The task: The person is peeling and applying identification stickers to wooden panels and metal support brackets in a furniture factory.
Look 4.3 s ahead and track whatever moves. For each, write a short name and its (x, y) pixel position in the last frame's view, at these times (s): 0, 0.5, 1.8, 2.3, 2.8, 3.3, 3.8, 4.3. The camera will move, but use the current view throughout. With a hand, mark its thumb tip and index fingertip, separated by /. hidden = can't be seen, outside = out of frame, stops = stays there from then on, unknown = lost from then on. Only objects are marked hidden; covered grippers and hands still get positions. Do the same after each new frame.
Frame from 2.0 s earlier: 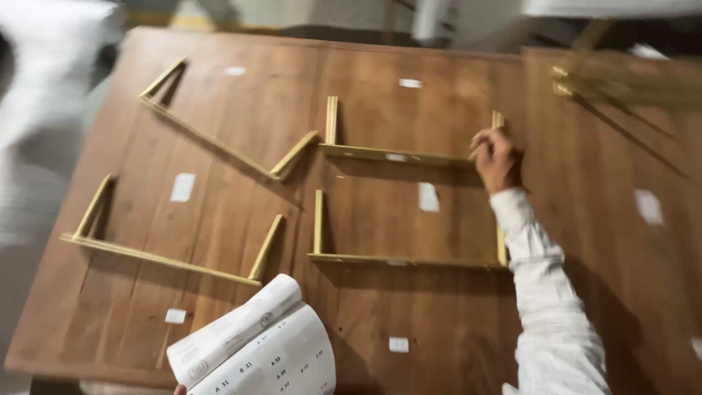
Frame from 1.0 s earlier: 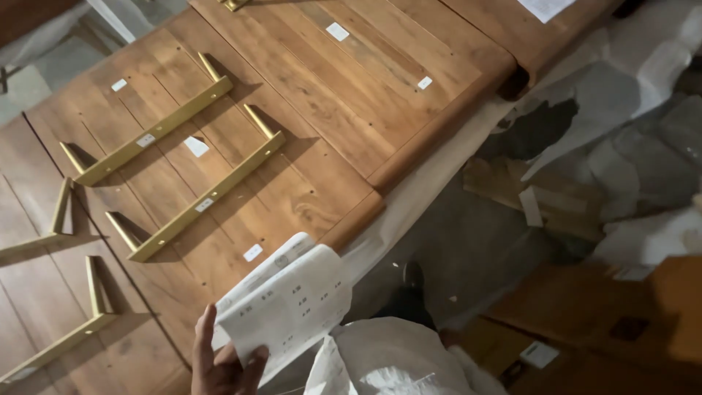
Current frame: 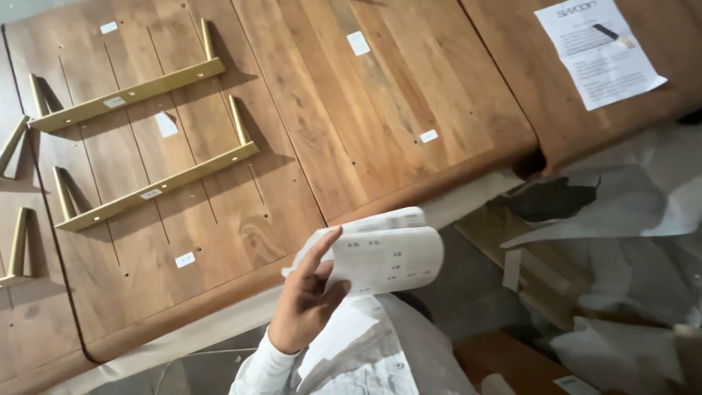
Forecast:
white sticker sheets: (378, 252) (363, 220) hidden hidden (288, 268) (312, 272) (278, 228) (266, 213)
gold two-legged metal bracket: hidden hidden outside outside outside (379, 83) (350, 72) (338, 71)
right hand: (448, 367)/(450, 363) (482, 295)/(479, 291) outside outside outside (427, 15)/(444, 24) (387, 19)/(399, 18) (374, 25)/(382, 12)

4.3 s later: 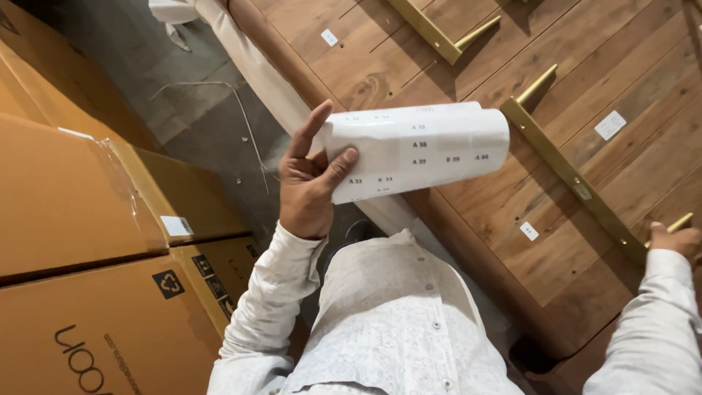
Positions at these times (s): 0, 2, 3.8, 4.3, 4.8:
white sticker sheets: (415, 150) (483, 113) (548, 241) (536, 249) (508, 223)
gold two-legged metal bracket: (576, 182) (611, 200) stops
small white code sticker: (584, 191) (614, 210) stops
left hand: (353, 158)/(331, 109) (368, 114)/(379, 101) unknown
right hand: (656, 219)/(679, 227) outside (592, 249)/(595, 236) (583, 247)/(565, 244) (575, 248)/(597, 223)

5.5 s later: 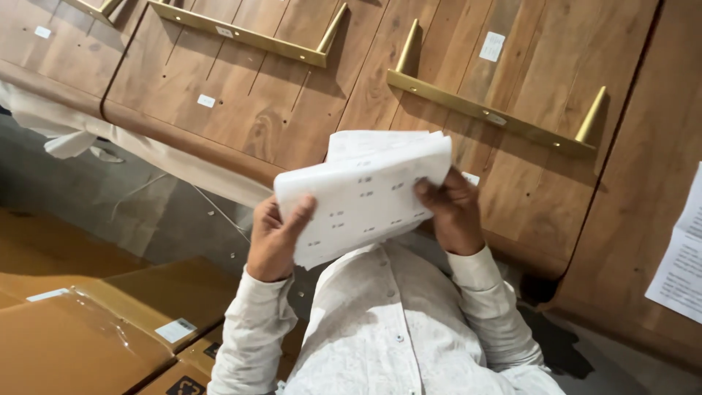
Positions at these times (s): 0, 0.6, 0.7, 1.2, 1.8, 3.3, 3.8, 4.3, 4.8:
white sticker sheets: (362, 197) (306, 175) (308, 174) (308, 174) (305, 172) (312, 155) (316, 176) (331, 174) (336, 182)
left hand: (311, 202)/(321, 195) (233, 182)/(247, 179) (230, 179)/(243, 175) (230, 172)/(245, 168) (233, 173)/(248, 167) (278, 207)/(291, 198) (253, 187)/(281, 180) (250, 190)/(290, 182) (300, 208)/(290, 187)
right hand: (421, 183)/(420, 165) (399, 205)/(401, 198) (400, 201)/(405, 193) (399, 197)/(408, 193) (403, 195)/(415, 187) unknown

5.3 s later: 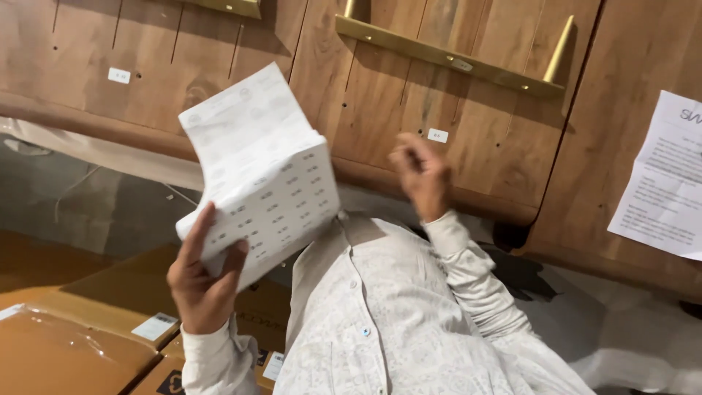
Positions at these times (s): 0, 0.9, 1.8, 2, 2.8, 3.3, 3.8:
white sticker sheets: (263, 181) (219, 158) (229, 146) (246, 151) (240, 147) (199, 145) (196, 153)
small white code sticker: (438, 135) (425, 142) (429, 258) hidden hidden hidden hidden
left hand: (249, 246)/(217, 205) (196, 215)/(170, 171) (207, 209)/(186, 163) (223, 207)/(207, 161) (234, 214)/(207, 173) (243, 223)/(185, 168) (249, 225)/(170, 172)
right hand: (394, 160)/(400, 141) (436, 150)/(438, 146) (433, 264)/(433, 261) (427, 295)/(427, 294) (408, 218)/(409, 214) (236, 197)/(219, 174) (238, 201)/(219, 187)

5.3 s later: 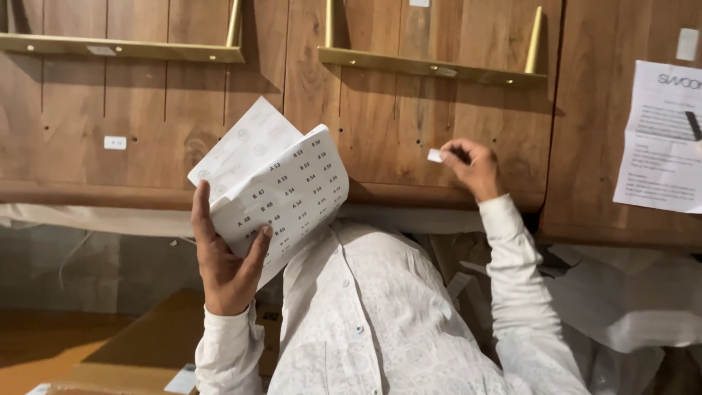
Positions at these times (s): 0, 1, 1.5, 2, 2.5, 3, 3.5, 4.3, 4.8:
white sticker sheets: (274, 187) (268, 180) (277, 173) (283, 178) (290, 179) (284, 181) (293, 182) (307, 175) (266, 158)
small white sticker marked A 47: (435, 156) (415, 145) (427, 140) (422, 169) stops
small white code sticker: (445, 71) (445, 71) (445, 71) (445, 71) (445, 71) (445, 192) (445, 255) hidden hidden
left hand: (268, 231)/(204, 181) (267, 223)/(204, 171) (272, 219)/(213, 162) (275, 217)/(219, 161) (275, 219)/(224, 160) (275, 218)/(226, 160) (281, 219)/(236, 159) (297, 214)/(259, 157) (288, 227)/(261, 168)
right hand: (442, 157)/(443, 153) (434, 148)/(443, 146) (429, 145)/(453, 147) (439, 148)/(459, 151) (476, 102)/(487, 98) (456, 104)/(459, 107) (451, 261)/(454, 255) (441, 223)/(440, 214) (293, 214)/(281, 197)

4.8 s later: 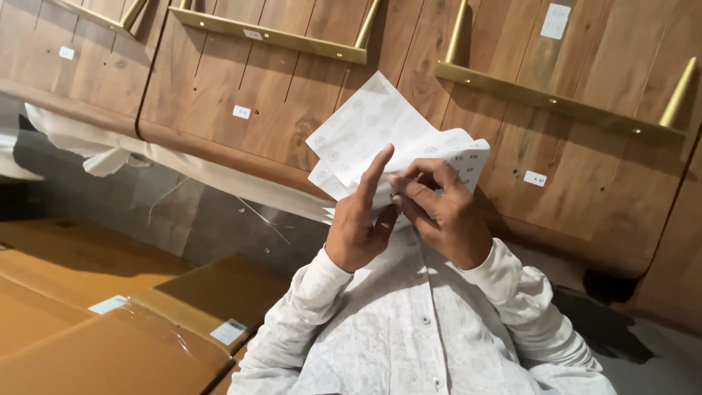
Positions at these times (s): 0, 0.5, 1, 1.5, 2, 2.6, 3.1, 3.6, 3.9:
white sticker sheets: (389, 143) (390, 145) (399, 147) (398, 146) (400, 147) (405, 137) (408, 153) (410, 157) (413, 157)
left hand: (390, 210)/(387, 148) (391, 209)/(386, 145) (396, 215)/(392, 150) (397, 213)/(390, 147) (395, 208)/(383, 144) (401, 212)/(416, 152) (398, 212)/(392, 152) (396, 214)/(379, 156) (396, 214)/(382, 156)
right hand: (400, 198)/(395, 179) (422, 190)/(425, 166) (423, 192)/(422, 172) (427, 186)/(425, 168) (445, 183)/(444, 169) (412, 202)/(411, 187) (467, 186)/(475, 182) (561, 121)/(568, 122) (560, 117)/(567, 122)

